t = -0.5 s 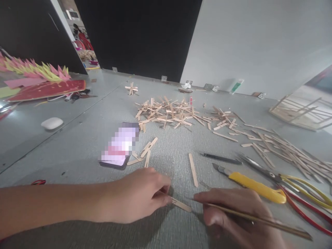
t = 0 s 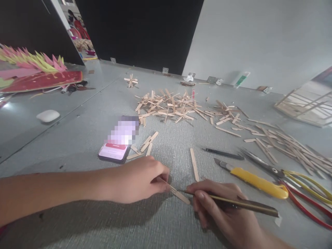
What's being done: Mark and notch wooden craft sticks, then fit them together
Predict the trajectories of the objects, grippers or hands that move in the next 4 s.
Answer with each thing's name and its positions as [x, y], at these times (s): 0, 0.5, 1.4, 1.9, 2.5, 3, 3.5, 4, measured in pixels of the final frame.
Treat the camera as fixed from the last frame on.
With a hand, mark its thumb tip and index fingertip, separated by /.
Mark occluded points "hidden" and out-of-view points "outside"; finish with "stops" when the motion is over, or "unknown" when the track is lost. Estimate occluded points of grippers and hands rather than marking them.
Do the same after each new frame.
notched wooden craft stick: [174, 192] [172, 184] [175, 154] [183, 164] [180, 168] [178, 163] [181, 170] [182, 170]
slim yellow craft knife: [228, 202] [226, 212] [212, 181] [212, 183] [213, 186] [205, 189] [201, 195] [197, 197]
left hand: [169, 187]/[160, 193] [168, 179]/[159, 187] [175, 162]/[166, 179] [179, 174]/[174, 192] [170, 178]/[157, 190] [165, 173]/[158, 187] [169, 179]/[164, 192] [168, 180]/[163, 196]
right hand: [196, 192]/[187, 199] [215, 204]/[196, 187] [206, 184]/[195, 172] unknown

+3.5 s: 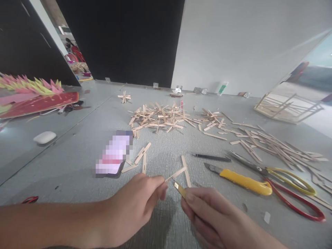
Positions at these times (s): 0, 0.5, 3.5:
notched wooden craft stick: [172, 177] [172, 177] [174, 188]
left hand: [160, 188]/[157, 201] [160, 189]/[156, 205] [182, 209]/[173, 230]
right hand: [183, 194]/[185, 214] [177, 187]/[178, 218] unknown

